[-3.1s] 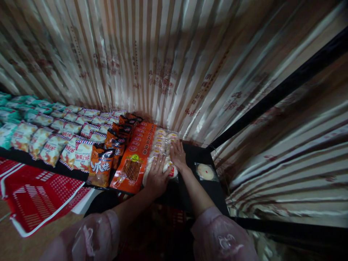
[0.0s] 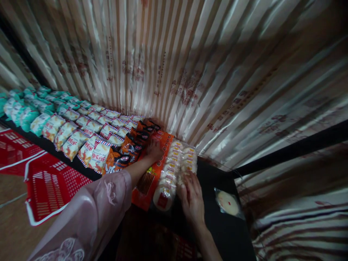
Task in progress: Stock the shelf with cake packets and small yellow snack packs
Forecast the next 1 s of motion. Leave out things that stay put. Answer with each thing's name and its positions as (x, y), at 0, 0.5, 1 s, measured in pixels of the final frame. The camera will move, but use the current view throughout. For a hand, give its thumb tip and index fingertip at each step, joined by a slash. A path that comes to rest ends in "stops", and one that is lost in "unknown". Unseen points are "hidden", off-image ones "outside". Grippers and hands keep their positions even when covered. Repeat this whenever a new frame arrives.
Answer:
round white cake packet with red label: (185, 183) (184, 188) (185, 190)

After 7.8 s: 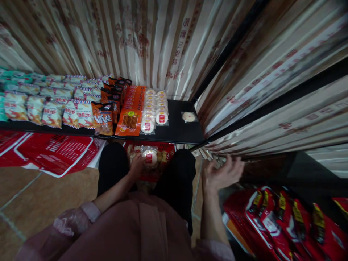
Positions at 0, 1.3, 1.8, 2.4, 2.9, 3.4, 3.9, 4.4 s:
round white cake packet with red label: (149, 157) (162, 140) (164, 134) (165, 128) (164, 124) stops
left hand: (146, 159)/(146, 157) (158, 143)/(157, 141) (158, 141)/(159, 133) (161, 139)/(162, 129) (162, 138)/(161, 129) (163, 137)/(163, 128) (163, 137)/(163, 130) (162, 140)/(165, 135)
right hand: (210, 158)/(221, 153) (166, 143)/(165, 142) (168, 136)/(167, 134) (169, 130)/(169, 129) (168, 127)/(168, 126) (168, 125)/(167, 124) (168, 125)/(168, 125) (170, 127)/(171, 124)

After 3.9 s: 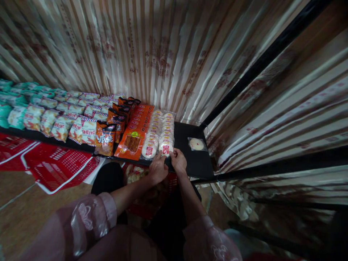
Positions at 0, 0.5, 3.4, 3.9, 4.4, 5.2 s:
round white cake packet with red label: hidden hidden (142, 181) (144, 191) (151, 194) (150, 190)
left hand: (164, 166)/(166, 157) (163, 169)/(167, 163) (140, 186)/(140, 182) (139, 191)/(138, 184) unknown
right hand: (171, 152)/(172, 150) (173, 154)/(175, 150) (143, 185)/(144, 180) (149, 189)/(149, 186) (157, 193)/(158, 183) (161, 181)/(155, 185)

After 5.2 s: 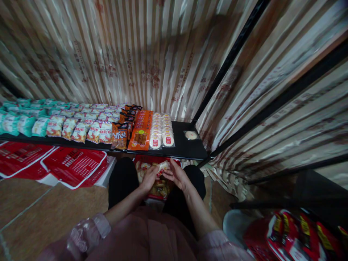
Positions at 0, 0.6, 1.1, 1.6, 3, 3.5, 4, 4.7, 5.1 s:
round white cake packet with red label: (163, 167) (161, 164) (177, 156) (185, 140) (178, 122) (177, 121) stops
left hand: (158, 166)/(162, 169) (154, 160)/(160, 163) (171, 154)/(173, 159) (177, 142)/(177, 136) (179, 129)/(177, 125) (178, 127)/(178, 123) (177, 128)/(177, 124) (178, 127)/(177, 125) (187, 135)/(190, 131)
right hand: (170, 158)/(166, 163) (162, 166)/(163, 167) (179, 156)/(180, 156) (188, 138)/(187, 140) (181, 123)/(180, 123) (179, 122)/(179, 122) (179, 121)/(180, 120) (184, 123)/(183, 121) (192, 133)/(190, 131)

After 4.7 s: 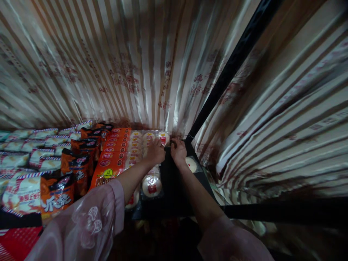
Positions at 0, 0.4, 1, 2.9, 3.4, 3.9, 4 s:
round white cake packet with red label: (190, 165) (187, 176) (182, 196) (174, 209) (179, 201) (185, 179) (183, 174)
left hand: (165, 152)/(165, 148) (179, 168)/(183, 159) (190, 212)/(189, 201) (166, 207)/(170, 203) (168, 208)/(168, 199) (184, 190)/(180, 182) (182, 184)/(176, 175)
right hand: (174, 144)/(172, 139) (187, 162)/(185, 156) (192, 202)/(186, 192) unknown

